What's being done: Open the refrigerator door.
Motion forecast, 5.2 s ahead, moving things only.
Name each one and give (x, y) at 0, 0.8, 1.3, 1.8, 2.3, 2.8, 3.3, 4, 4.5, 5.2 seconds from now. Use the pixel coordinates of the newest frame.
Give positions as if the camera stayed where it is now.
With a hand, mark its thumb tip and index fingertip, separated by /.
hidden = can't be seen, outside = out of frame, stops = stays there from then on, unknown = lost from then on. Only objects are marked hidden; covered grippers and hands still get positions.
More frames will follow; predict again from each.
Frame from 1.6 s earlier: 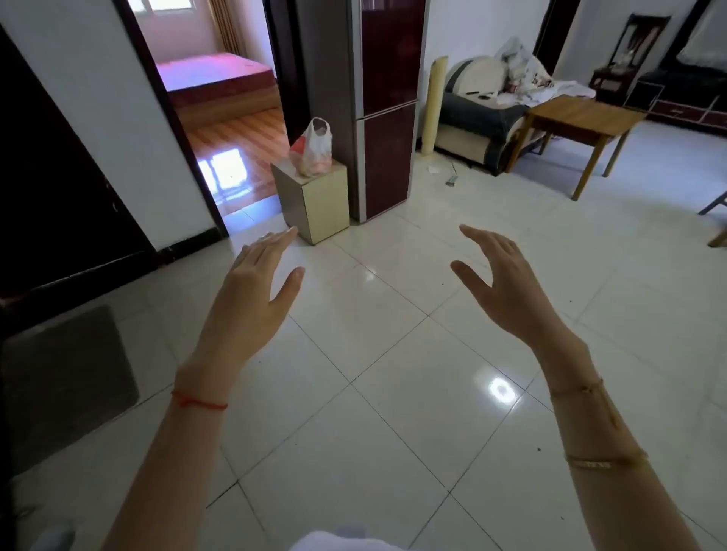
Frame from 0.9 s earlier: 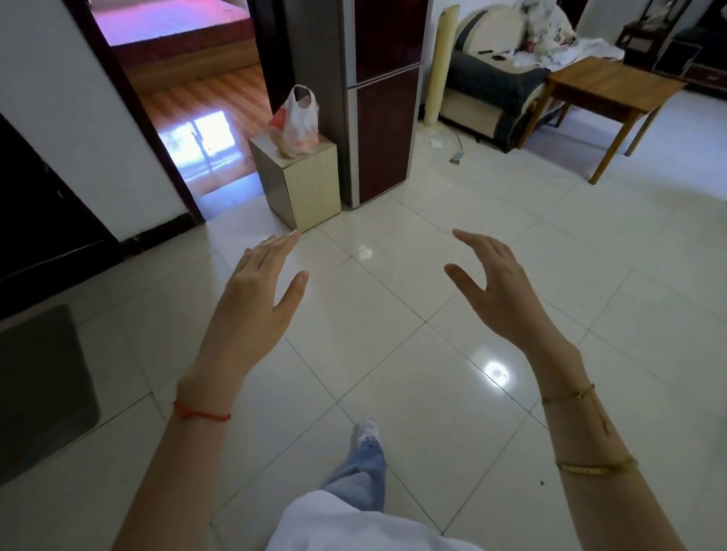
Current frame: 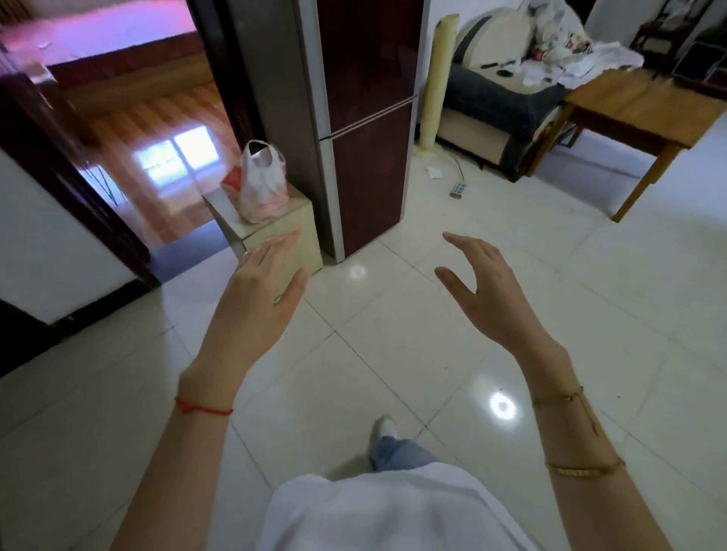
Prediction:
dark red upper refrigerator door: (369, 62) (369, 62) (369, 62) (369, 62) (369, 62) outside outside outside outside outside
left hand: (303, 271)/(295, 229) (299, 89)/(289, 83) (294, 57)/(286, 52) (304, 42)/(291, 27) (314, 11)/(296, 5) (310, 12)/(296, 4) (340, 6)/(338, 14) (401, 1)/outside (462, 5)/outside outside
right hand: (439, 269)/(445, 235) (362, 92)/(363, 76) (344, 57)/(346, 48) (332, 17)/outside outside outside outside outside outside outside

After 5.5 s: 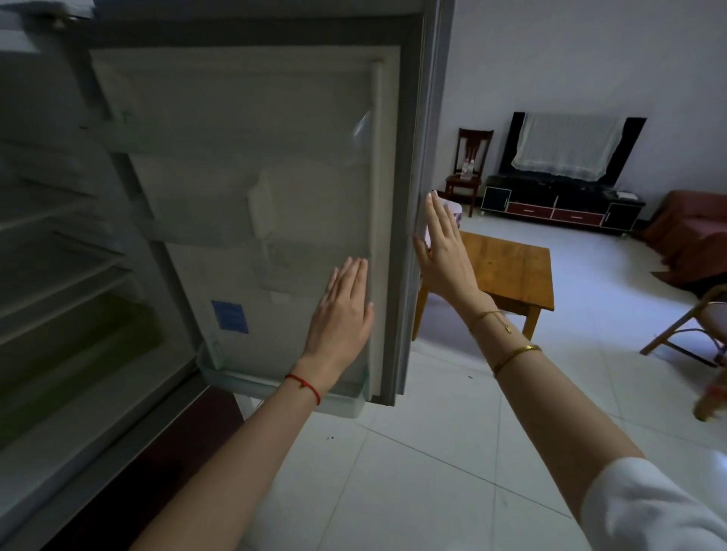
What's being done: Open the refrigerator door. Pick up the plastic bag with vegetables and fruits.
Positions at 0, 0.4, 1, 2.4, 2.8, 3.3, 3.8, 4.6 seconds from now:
dark red upper refrigerator door: (273, 216) (282, 196) (286, 180) (365, 208) stops
left hand: (368, 296)/(358, 254) (377, 261)/(374, 234) (386, 228)/(377, 207) (369, 312)/(343, 296) (358, 422)/(320, 412) outside outside outside
right hand: (417, 233)/(432, 197) (416, 201)/(425, 174) (400, 175)/(402, 156) (403, 264)/(389, 242) (388, 329)/(366, 309) (292, 417)/(263, 396) outside/(42, 535) outside

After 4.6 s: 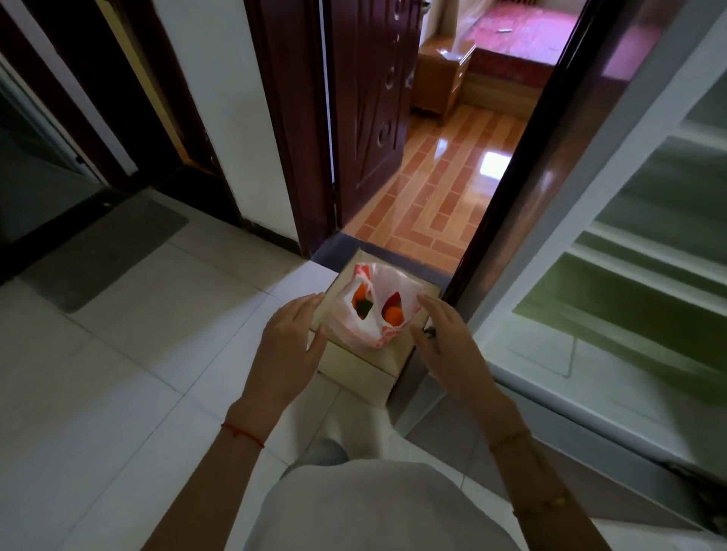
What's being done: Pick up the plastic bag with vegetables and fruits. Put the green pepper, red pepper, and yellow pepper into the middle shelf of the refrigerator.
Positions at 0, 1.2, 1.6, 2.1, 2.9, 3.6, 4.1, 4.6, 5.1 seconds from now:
white plastic bag with red print: (373, 304) (377, 295) (378, 293) (366, 290) (340, 361) (395, 478) (563, 512) (643, 397) (606, 401)
green bell pepper: (363, 308) (363, 308) (363, 308) (355, 290) (321, 359) (366, 488) outside (649, 431) (618, 410)
red bell pepper: hidden hidden hidden (378, 296) (353, 381) (397, 522) outside (666, 449) (633, 448)
small yellow pepper: hidden hidden hidden (385, 269) (362, 354) (425, 518) outside outside (690, 413)
orange: hidden hidden hidden (361, 259) (330, 336) (387, 488) outside (709, 430) (662, 388)
orange: hidden hidden hidden (363, 310) (325, 391) (359, 526) outside (629, 461) (590, 447)
left hand: (332, 321)/(323, 300) (383, 295)/(380, 287) (368, 284)/(368, 271) (346, 262)/(346, 238) (305, 315)/(312, 289) (378, 439)/(396, 414) (587, 457)/(632, 424) (663, 335)/(705, 295) (598, 347)/(642, 321)
right hand: (411, 325)/(417, 297) (379, 329)/(390, 323) (385, 313)/(389, 306) (403, 249)/(398, 248) (390, 338)/(388, 335) (508, 542)/(498, 515) outside outside outside

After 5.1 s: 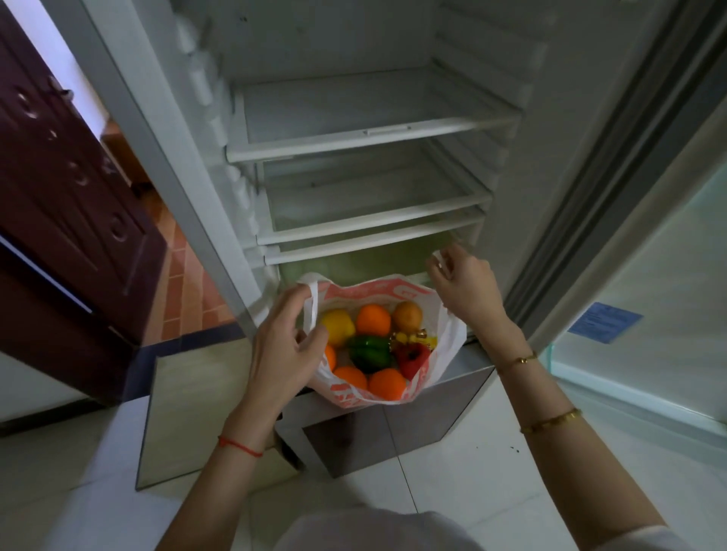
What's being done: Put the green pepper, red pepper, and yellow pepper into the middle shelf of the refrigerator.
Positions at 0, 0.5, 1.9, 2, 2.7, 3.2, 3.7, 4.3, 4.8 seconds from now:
white plastic bag with red print: (377, 343) (401, 359) (416, 324) (416, 326) (407, 332) (392, 331) (386, 330) (402, 331) (411, 334)
green bell pepper: (370, 352) (370, 353) (371, 339) (374, 333) (360, 209) (307, 192) (287, 186) (291, 189) (291, 189)
red bell pepper: (411, 359) (421, 365) (421, 365) (421, 365) (421, 365) (421, 365) (421, 365) (421, 365) (421, 375)
orange: (387, 384) (390, 369) stops
left hand: (320, 324)/(327, 288) (332, 331)/(338, 295) (346, 325)/(339, 288) (344, 323)/(339, 284) (329, 304)/(342, 256) (323, 299)/(328, 256) (325, 297)/(325, 259) (329, 312)/(333, 271) (339, 326)/(338, 285)
right hand: (431, 257)/(440, 267) (373, 336)/(393, 353) (371, 357)/(365, 314) (371, 337)/(364, 303) (341, 212)/(363, 179) (288, 203)/(315, 165) (272, 212)/(299, 161) (346, 237)/(354, 228) (413, 388)/(405, 348)

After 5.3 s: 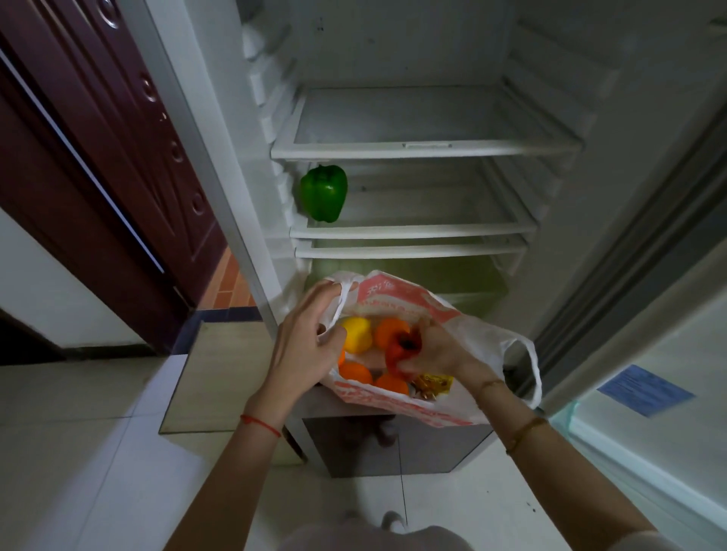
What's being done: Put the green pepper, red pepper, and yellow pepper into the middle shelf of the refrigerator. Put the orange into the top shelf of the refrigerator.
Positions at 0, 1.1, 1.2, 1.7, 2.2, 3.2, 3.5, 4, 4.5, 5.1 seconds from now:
white plastic bag with red print: (415, 352) (394, 339) (398, 340) (419, 347) stops
red bell pepper: (402, 348) (373, 191) stops
small yellow pepper: (424, 339) (424, 339) (424, 339) (420, 334) (414, 337) (417, 193) (428, 195) stops
orange: (389, 333) (389, 333) (389, 333) (389, 333) (389, 333) (389, 333) (389, 333) (389, 333) (389, 332) (387, 312)
left hand: (338, 323)/(343, 283) (334, 302)/(346, 263) (335, 303)/(346, 262) (342, 312)/(350, 278) (340, 316)/(349, 282) (348, 296)/(353, 258) (347, 299)/(355, 263) (345, 310)/(354, 272) (342, 317)/(351, 282) (339, 307)/(347, 272)
right hand: (396, 370)/(403, 333) (366, 208)/(398, 175) (377, 206)/(405, 185) (407, 342)/(408, 331) (402, 342)/(407, 322) (403, 219)/(427, 180) (411, 219)/(440, 184) (391, 304)/(395, 301) (376, 338)/(400, 304) (373, 328)/(388, 292)

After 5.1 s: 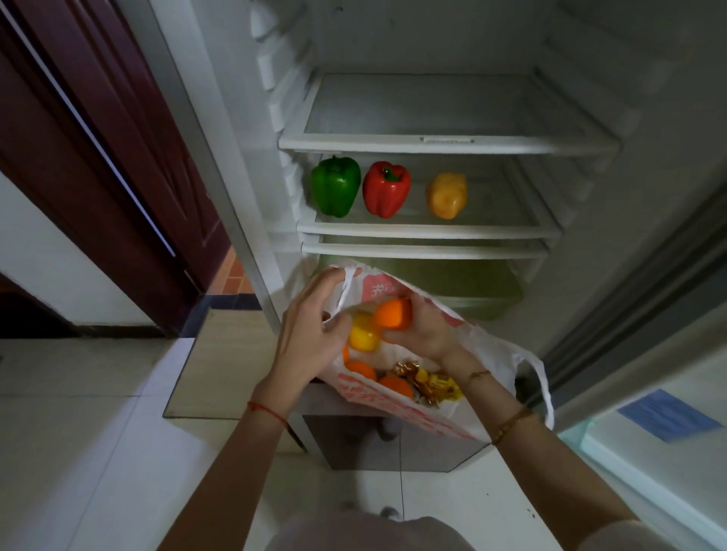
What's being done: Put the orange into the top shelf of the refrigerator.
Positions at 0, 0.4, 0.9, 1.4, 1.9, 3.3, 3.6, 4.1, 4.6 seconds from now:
orange: (394, 315) (395, 235) (357, 84) (333, 87) stops
orange: (395, 387) (395, 387) (395, 387) (395, 387) (395, 387) (418, 165) (401, 78) (390, 96) (389, 95)
left hand: (343, 310)/(353, 274) (345, 300)/(355, 257) (340, 298)/(357, 254) (338, 300)/(356, 253) (336, 318)/(351, 280) (339, 296)/(353, 252) (338, 298)/(356, 250) (336, 297)/(355, 250) (335, 309)/(351, 263)
right hand: (378, 331)/(396, 293) (375, 257)/(405, 204) (335, 99)/(377, 40) (330, 98)/(376, 50) (381, 324)/(387, 336) (405, 174)/(427, 146) (379, 83)/(418, 70) (372, 96)/(416, 73) (371, 334)/(371, 338)

